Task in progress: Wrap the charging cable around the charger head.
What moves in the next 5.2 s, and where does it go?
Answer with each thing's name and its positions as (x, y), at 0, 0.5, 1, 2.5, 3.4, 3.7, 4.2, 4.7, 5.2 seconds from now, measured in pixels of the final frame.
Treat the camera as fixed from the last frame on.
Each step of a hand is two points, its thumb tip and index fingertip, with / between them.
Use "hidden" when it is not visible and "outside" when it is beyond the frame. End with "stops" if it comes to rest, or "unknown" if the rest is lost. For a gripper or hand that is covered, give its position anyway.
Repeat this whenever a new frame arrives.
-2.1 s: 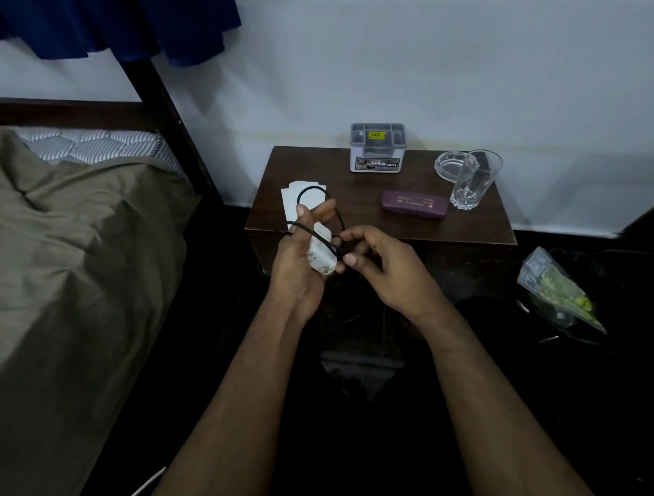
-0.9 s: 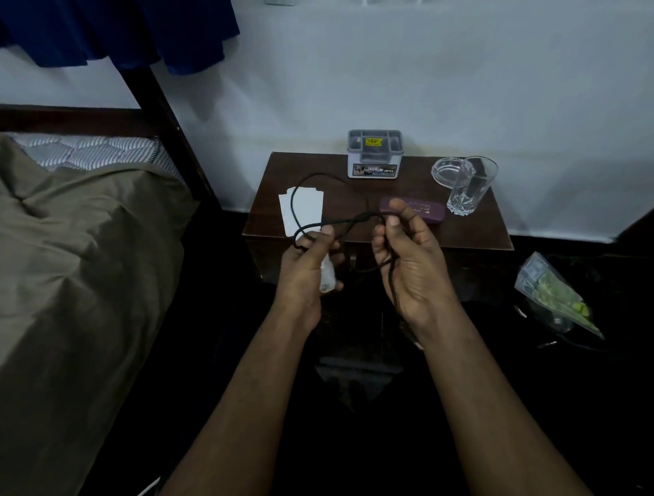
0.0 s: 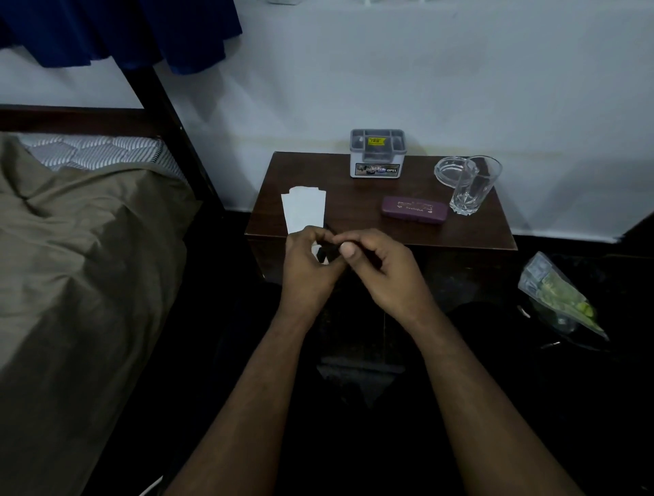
white charger with black cable: (321, 253) (320, 238) (325, 242) (331, 212) (345, 244) (335, 224) (339, 215) (360, 250) (349, 234)
left hand: (350, 252)/(336, 245) (323, 213)/(339, 218) (280, 214)/(329, 237) (300, 184)/(326, 214) (342, 202)/(328, 235) (326, 190)/(324, 223) (329, 183)/(337, 214) (363, 210)/(340, 234) (342, 196)/(327, 219)
right hand: (346, 242)/(337, 238) (367, 225)/(352, 236) (327, 279)/(332, 304) (329, 244)/(334, 263) (362, 217)/(355, 233) (342, 229)/(335, 238) (342, 247)/(348, 268) (366, 224)/(374, 252) (359, 219)/(352, 233)

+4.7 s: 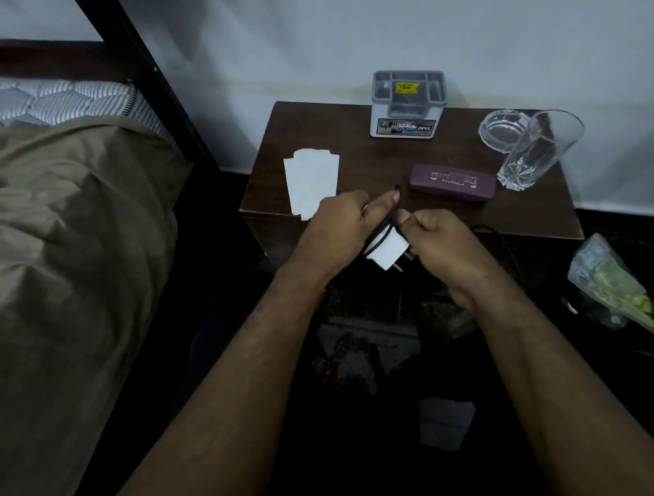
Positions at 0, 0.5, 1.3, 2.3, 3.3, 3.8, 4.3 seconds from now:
white charger with black cable: (384, 245) (371, 224) (364, 201) (335, 180) (374, 247) (375, 224) (380, 238)
left hand: (392, 191)/(359, 225) (363, 171)/(342, 200) (360, 157)/(373, 188) (299, 155)/(314, 173) (385, 193)/(361, 212) (369, 166)/(353, 199) (387, 177)/(369, 202)
right hand: (394, 209)/(402, 247) (385, 204)/(376, 224) (382, 224)/(388, 249) (351, 238)/(351, 262) (409, 193)/(403, 217) (408, 179)/(389, 190) (386, 202)/(392, 236)

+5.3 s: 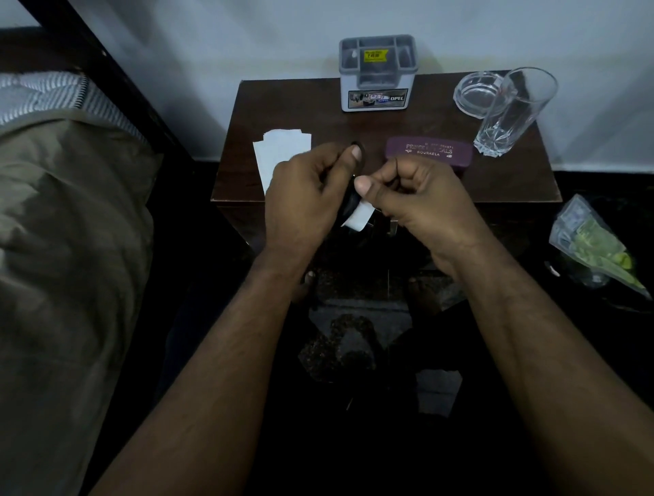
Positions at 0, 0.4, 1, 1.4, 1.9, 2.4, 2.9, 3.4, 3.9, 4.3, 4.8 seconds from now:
white charger with black cable: (357, 213) (367, 217) (366, 228) (372, 234) (358, 258) (376, 247) (368, 228) (350, 179) (307, 136) (291, 93) (295, 86)
left hand: (353, 146)/(344, 184) (352, 152)/(365, 174) (371, 158)/(342, 209) (395, 184)/(368, 210) (392, 219)/(379, 219) (389, 210)/(369, 226) (369, 186)/(344, 216) (325, 153)/(338, 171) (289, 134)/(296, 135) (282, 101)/(284, 108) (285, 90)/(274, 91)
right hand: (356, 183)/(367, 196) (358, 183)/(368, 189) (370, 175)/(363, 158) (366, 167)/(365, 166) (345, 181)/(346, 184) (399, 131)/(391, 141) (368, 161)/(364, 162) (364, 163)/(375, 159) (321, 124)/(333, 118) (287, 115)/(297, 88) (302, 101)/(303, 71)

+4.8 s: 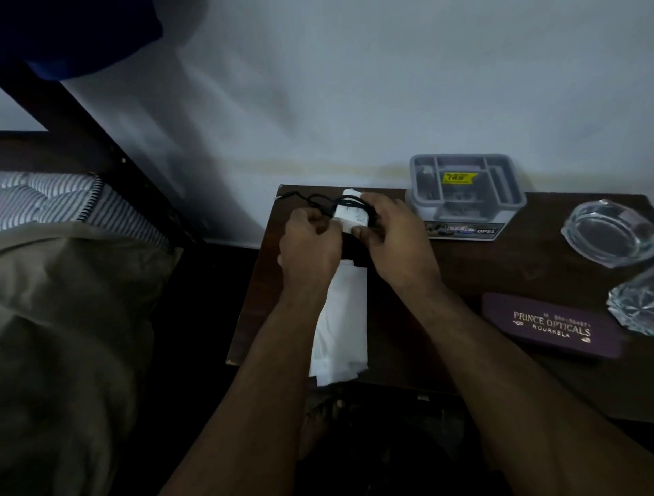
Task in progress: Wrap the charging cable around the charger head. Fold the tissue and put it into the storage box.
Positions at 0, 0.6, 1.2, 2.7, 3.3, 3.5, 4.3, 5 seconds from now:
folded white tissue: (341, 319) (341, 319) (341, 319) (401, 288) (355, 266) (323, 271) (322, 290) (329, 289)
folded white tissue: hidden hidden hidden (383, 343) (383, 343) (383, 343) (367, 302) (395, 307)
left hand: (339, 219)/(323, 215) (335, 233)/(344, 229) (301, 287)/(302, 276) (349, 264)/(328, 266) (355, 229)/(347, 226) (318, 232)/(311, 231) (319, 251)/(311, 256) (323, 248)/(305, 246)
right hand: (358, 229)/(362, 193) (360, 223)/(373, 186) (348, 307)/(350, 276) (424, 243)/(431, 226) (415, 239)/(417, 228) (379, 290)/(380, 290) (366, 310)/(371, 278) (409, 271)/(397, 250)

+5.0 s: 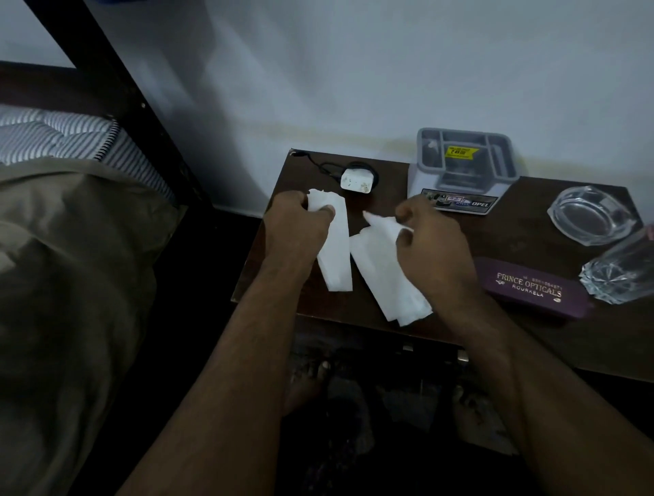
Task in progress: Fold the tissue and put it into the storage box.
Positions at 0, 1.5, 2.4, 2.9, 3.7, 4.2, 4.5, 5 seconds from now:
folded white tissue: (333, 240) (359, 244) hidden hidden hidden hidden hidden hidden
folded white tissue: (393, 256) (369, 241) (382, 224) (331, 237) (321, 254) (321, 256) (333, 250) (346, 267)
folded white tissue: (379, 281) (379, 281) (379, 281) (379, 281) (360, 247) (350, 255) (356, 224) (337, 234)
left hand: (331, 202)/(314, 200) (343, 218)/(360, 213) (348, 171)/(363, 190) (320, 196)/(300, 197) (313, 208)/(297, 205) (307, 215)/(294, 211) (318, 213)/(311, 211) (324, 197)/(341, 213)
right hand: (408, 229)/(399, 210) (366, 214)/(363, 203) (398, 206)/(398, 210) (384, 254)/(388, 257) (349, 258)/(363, 238) (366, 229)/(367, 235) (396, 199)/(392, 202) (341, 223)/(342, 229)

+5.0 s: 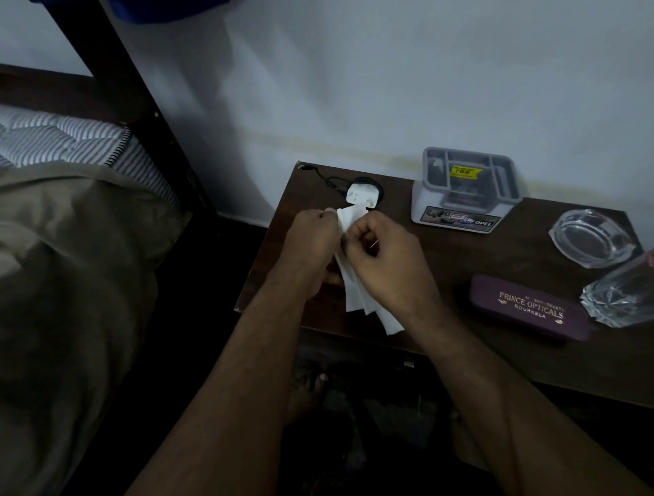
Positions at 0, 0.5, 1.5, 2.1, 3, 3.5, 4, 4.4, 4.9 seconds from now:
folded white tissue: hidden (329, 285) (310, 297) hidden hidden hidden hidden hidden hidden
folded white tissue: (354, 256) (343, 257) (320, 263) hidden hidden hidden hidden hidden hidden
folded white tissue: (388, 315) (388, 315) (375, 283) (346, 262) (392, 264) (402, 266) (406, 270) (412, 275) (396, 264)
left hand: (331, 211)/(347, 227) (352, 207)/(347, 222) (305, 217)/(291, 214) (331, 230)/(344, 229) (363, 191)/(367, 220) (377, 204)/(378, 237) (380, 212)/(376, 244) (406, 228)/(382, 233) (478, 249)/(458, 240)
right hand: (347, 238)/(349, 243) (363, 221)/(350, 221) (370, 257)/(369, 260) (346, 243)/(344, 244) (397, 237)/(403, 238) (396, 268)/(420, 256) (401, 278)/(418, 274) (418, 267)/(437, 250) (509, 278)/(519, 266)

